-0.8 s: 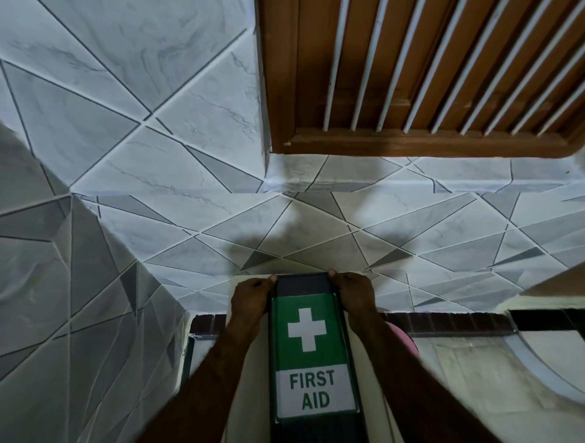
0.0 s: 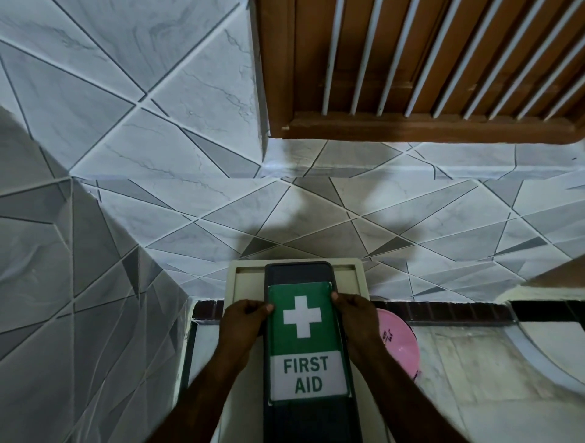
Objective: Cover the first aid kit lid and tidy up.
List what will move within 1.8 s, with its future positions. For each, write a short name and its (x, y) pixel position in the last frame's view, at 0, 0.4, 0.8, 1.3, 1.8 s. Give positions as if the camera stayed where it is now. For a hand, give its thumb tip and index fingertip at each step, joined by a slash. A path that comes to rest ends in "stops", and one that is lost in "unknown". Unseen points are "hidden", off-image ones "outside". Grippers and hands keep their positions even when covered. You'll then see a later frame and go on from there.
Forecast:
first aid kit with green and white label: (306, 352) (307, 358) (306, 359) (308, 364) (306, 369)
left hand: (270, 306)/(269, 307) (271, 347)/(270, 345) (271, 368)/(271, 366) (280, 441)/(273, 433) outside/(271, 437)
right hand: (333, 295)/(330, 299) (341, 332)/(339, 334) (339, 348)/(338, 349) (347, 412)/(350, 416) outside/(354, 430)

